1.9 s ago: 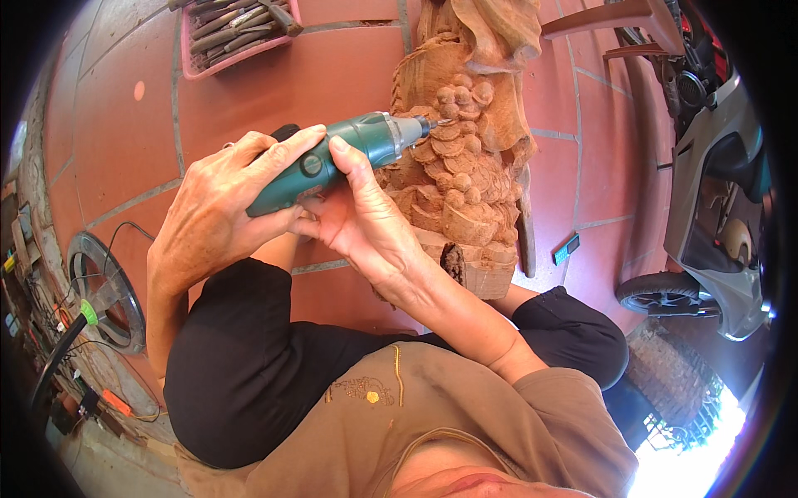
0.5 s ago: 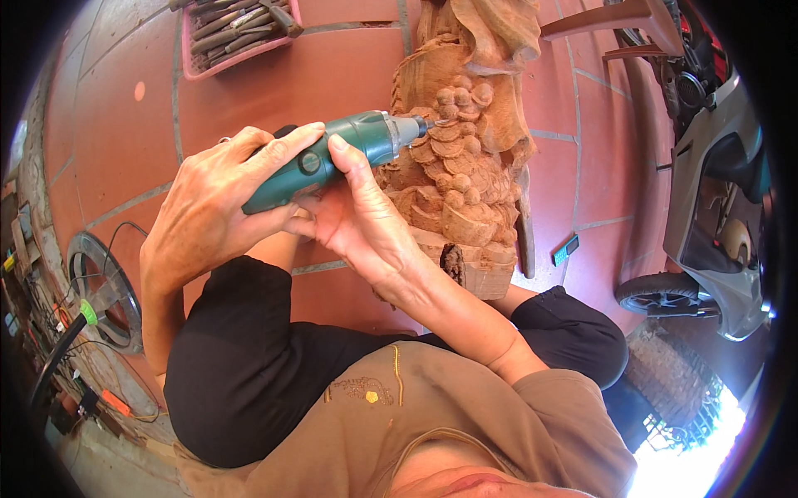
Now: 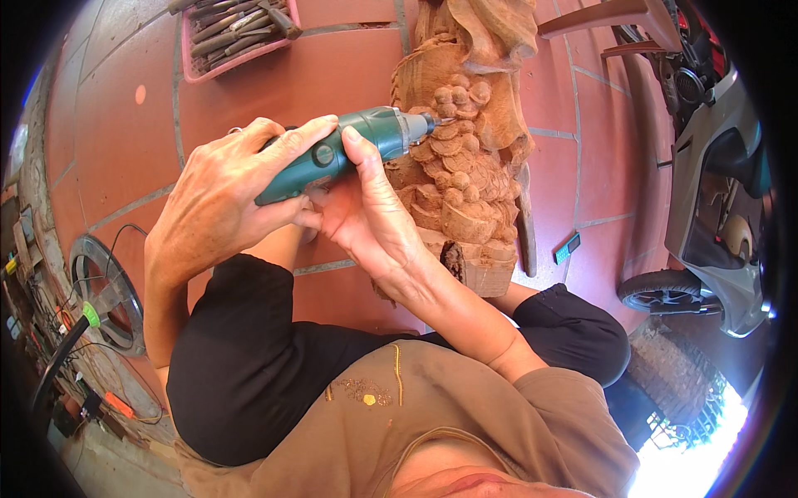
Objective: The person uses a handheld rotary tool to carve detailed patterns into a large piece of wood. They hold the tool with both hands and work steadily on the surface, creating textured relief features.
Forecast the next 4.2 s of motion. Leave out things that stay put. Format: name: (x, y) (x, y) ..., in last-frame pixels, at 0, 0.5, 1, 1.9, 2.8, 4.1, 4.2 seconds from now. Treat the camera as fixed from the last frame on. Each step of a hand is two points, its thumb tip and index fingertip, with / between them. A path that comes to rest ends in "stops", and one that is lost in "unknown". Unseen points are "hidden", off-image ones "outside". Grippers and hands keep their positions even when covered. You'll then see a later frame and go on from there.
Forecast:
green rotary carving tool: (342, 149) (328, 154) (356, 134) (377, 124) (372, 124) (355, 143) (355, 143)
left hand: (290, 199)/(328, 119) (267, 204)/(309, 123) (289, 188)/(350, 94) (301, 176)/(373, 83) (294, 178)/(365, 83) (302, 213)/(356, 99) (301, 215)/(355, 101)
right hand: (350, 129)/(313, 129) (338, 131)/(291, 134) (372, 116)/(308, 107) (408, 104)/(327, 91) (396, 107)/(329, 93) (381, 121)/(307, 115) (379, 124)/(305, 117)

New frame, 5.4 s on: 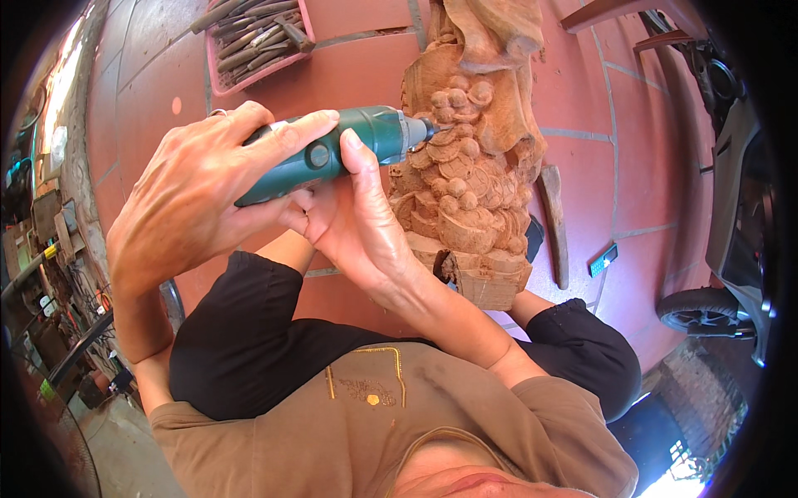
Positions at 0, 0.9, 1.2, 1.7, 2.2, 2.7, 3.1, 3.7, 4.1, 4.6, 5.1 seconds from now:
green rotary carving tool: (334, 149) (324, 155) (327, 151) (317, 156) (308, 156) (307, 151) (302, 155) (317, 148) (308, 146) stops
left hand: (275, 201)/(325, 118) (262, 202)/(311, 122) (274, 195)/(315, 118) (259, 197)/(305, 121) (278, 210)/(296, 127) (261, 185)/(295, 117) (266, 194)/(290, 125) (267, 183)/(308, 116) (257, 178)/(297, 112) stops
right hand: (356, 132)/(301, 127) (338, 133)/(282, 133) (348, 126)/(297, 124) (332, 133)/(290, 132) (319, 133)/(281, 134) (315, 123)/(282, 136) (312, 128)/(281, 137) (324, 127)/(303, 127) (310, 124)/(295, 131) (310, 121)/(291, 128) (306, 129)/(291, 132)

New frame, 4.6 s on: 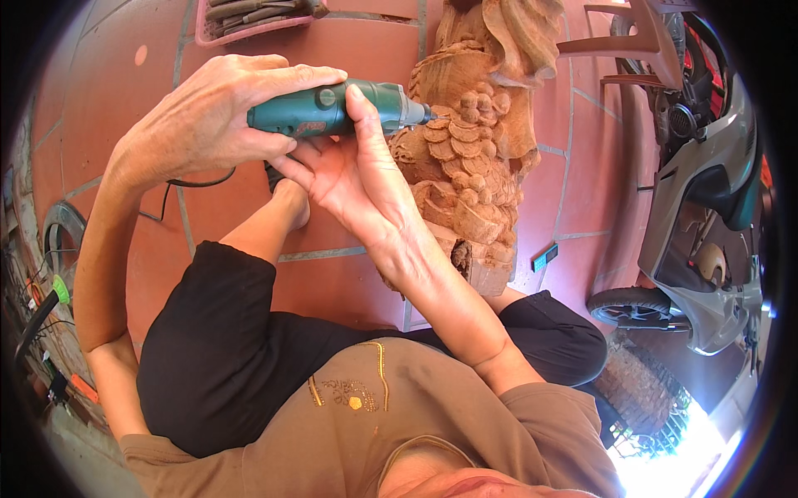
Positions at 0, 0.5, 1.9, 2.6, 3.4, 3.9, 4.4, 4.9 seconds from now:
green rotary carving tool: (338, 111) (341, 114) (338, 115) (339, 114) (363, 113) (386, 112) (368, 117) (388, 115)
left hand: (266, 138)/(339, 71) (264, 139)/(341, 74) (262, 140)/(342, 75) (268, 139)/(340, 74) (283, 142)/(366, 72) (302, 137)/(399, 73) (289, 141)/(376, 71) (300, 141)/(395, 73)
right hand: (356, 86)/(315, 90) (356, 93)/(317, 93) (358, 94)/(312, 93) (359, 92)/(313, 91) (387, 94)/(339, 84) (424, 90)/(359, 74) (407, 96)/(329, 79) (423, 94)/(358, 80)

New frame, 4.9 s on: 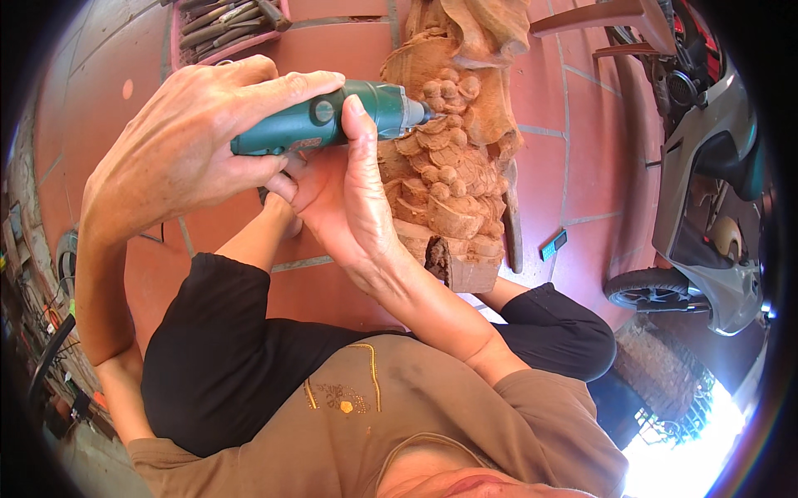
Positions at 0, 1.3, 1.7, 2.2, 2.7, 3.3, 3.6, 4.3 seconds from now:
right hand: (360, 93)/(301, 91) (366, 94)/(297, 89) (357, 102)/(303, 95) (357, 110)/(304, 96) (359, 104)/(304, 88) (376, 98)/(305, 87) stops

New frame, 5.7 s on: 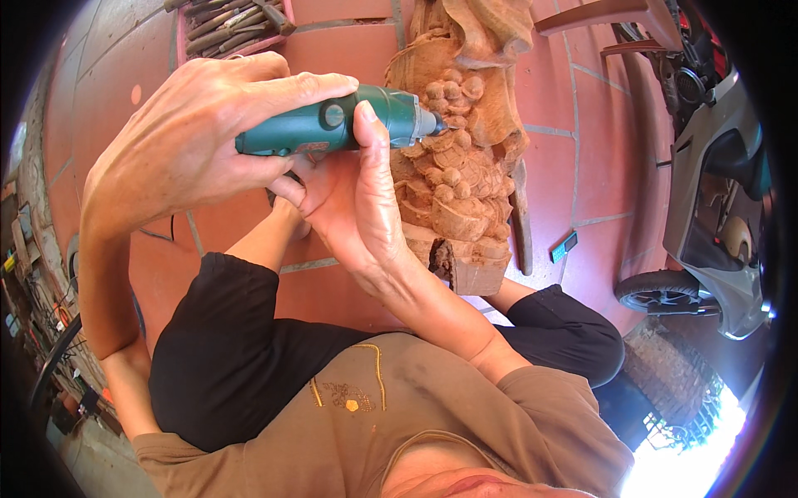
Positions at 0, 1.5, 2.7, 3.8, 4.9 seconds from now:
green rotary carving tool: (339, 123) (337, 134) (325, 130) (309, 136) (303, 138)
left hand: (264, 153)/(343, 83) (263, 171)/(331, 92) (261, 169)/(320, 88) (242, 176)/(298, 96) (244, 181)/(295, 98)
right hand: (375, 98)/(311, 87) (363, 114)/(309, 104) (346, 106)/(300, 99) (328, 115)/(283, 109) (321, 114)/(280, 115)

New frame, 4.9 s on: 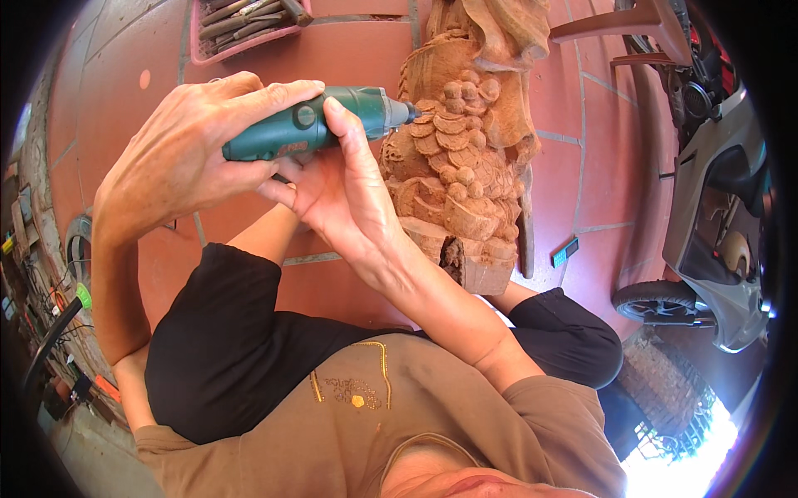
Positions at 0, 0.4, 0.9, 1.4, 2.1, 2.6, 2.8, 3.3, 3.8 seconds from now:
left hand: (254, 165)/(313, 83) (245, 151)/(314, 71) (246, 149)/(322, 73) (246, 151)/(323, 73) (256, 148)/(316, 75) (247, 148)/(321, 72) stops
right hand: (340, 100)/(295, 100) (340, 91)/(286, 90) (344, 91)/(298, 86) (345, 91)/(300, 84) (337, 90)/(294, 89) (343, 89)/(295, 87) (341, 89)/(296, 89) (337, 86)/(292, 91) (335, 86)/(289, 90)

